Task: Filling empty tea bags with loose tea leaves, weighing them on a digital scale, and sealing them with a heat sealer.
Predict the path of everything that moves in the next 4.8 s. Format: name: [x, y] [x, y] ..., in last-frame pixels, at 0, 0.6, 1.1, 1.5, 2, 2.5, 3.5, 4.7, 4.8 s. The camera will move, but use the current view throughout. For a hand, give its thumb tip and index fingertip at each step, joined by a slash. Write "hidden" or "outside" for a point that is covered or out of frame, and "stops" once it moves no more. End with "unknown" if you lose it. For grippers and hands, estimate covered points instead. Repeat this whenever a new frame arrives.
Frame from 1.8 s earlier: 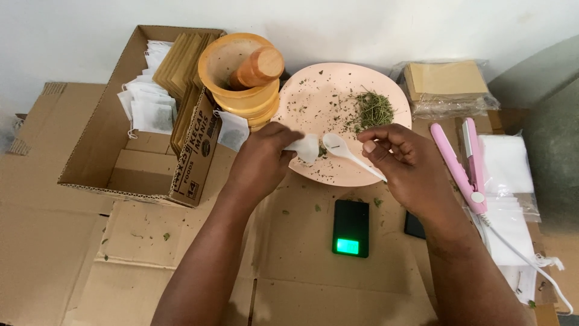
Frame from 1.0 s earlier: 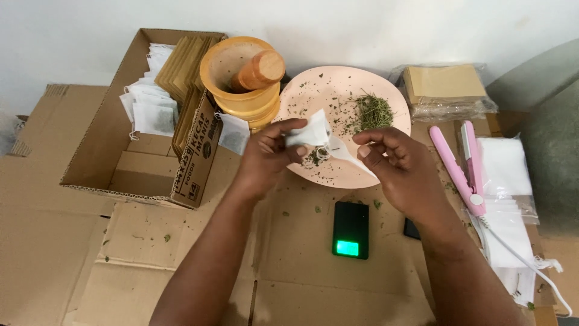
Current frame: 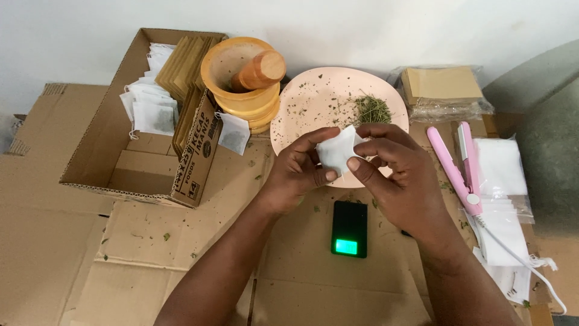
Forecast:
white drawstring tea bag: [339, 150] [344, 159] [352, 205] [359, 215] [360, 220] stops
left hand: [338, 175]/[334, 130] [338, 181]/[339, 140] [337, 209]/[340, 179] [345, 219]/[345, 188] [334, 211]/[330, 190] [296, 185]/[297, 176] [288, 180]/[293, 175] stops
right hand: [350, 157]/[357, 150] [366, 159]/[366, 156] [384, 214]/[377, 215] [385, 219]/[397, 209] [386, 228]/[388, 222] [398, 219]/[396, 218] [404, 213]/[401, 214] stops

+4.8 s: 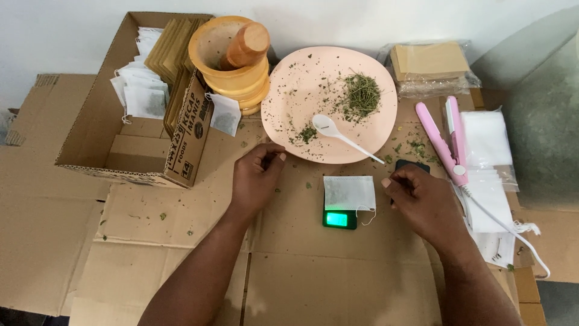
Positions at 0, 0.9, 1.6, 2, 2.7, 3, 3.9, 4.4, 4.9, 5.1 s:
white drawstring tea bag: [349, 193] [349, 193] [344, 192] [303, 180] [297, 173] [295, 175] [298, 176] [300, 173] [296, 169] [294, 167]
left hand: [280, 155]/[284, 151] [280, 156]/[284, 151] [322, 199]/[328, 165] [323, 209]/[309, 142] [307, 189]/[303, 145] [303, 182]/[297, 142] [298, 165]/[299, 149] [301, 166]/[299, 147] [306, 182]/[302, 144] [302, 179]/[302, 141]
right hand: [389, 179]/[389, 183] [390, 182]/[389, 184] [373, 187]/[369, 174] [313, 167]/[313, 160] [307, 169]/[307, 156] [308, 169]/[307, 155] [309, 168]/[304, 165] [312, 174]/[308, 173] [309, 162]/[302, 159] [302, 164]/[299, 158]

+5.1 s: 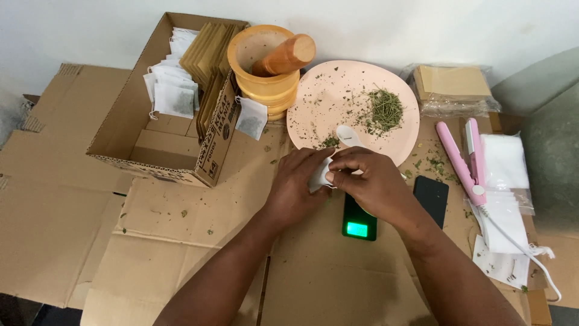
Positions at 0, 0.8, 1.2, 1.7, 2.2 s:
white drawstring tea bag: [321, 175] [318, 170] [307, 160] [302, 156] [301, 156]
white plastic spoon: [357, 144] [357, 144] [363, 146] [369, 125] [354, 131]
left hand: [327, 186]/[331, 150] [328, 178]/[326, 152] [318, 170]/[312, 143] [314, 164]/[307, 140] [312, 166]/[305, 141]
right hand: [332, 172]/[328, 166] [335, 165]/[331, 162] [382, 156]/[381, 146] [387, 142]/[382, 133] [378, 135]/[365, 131]

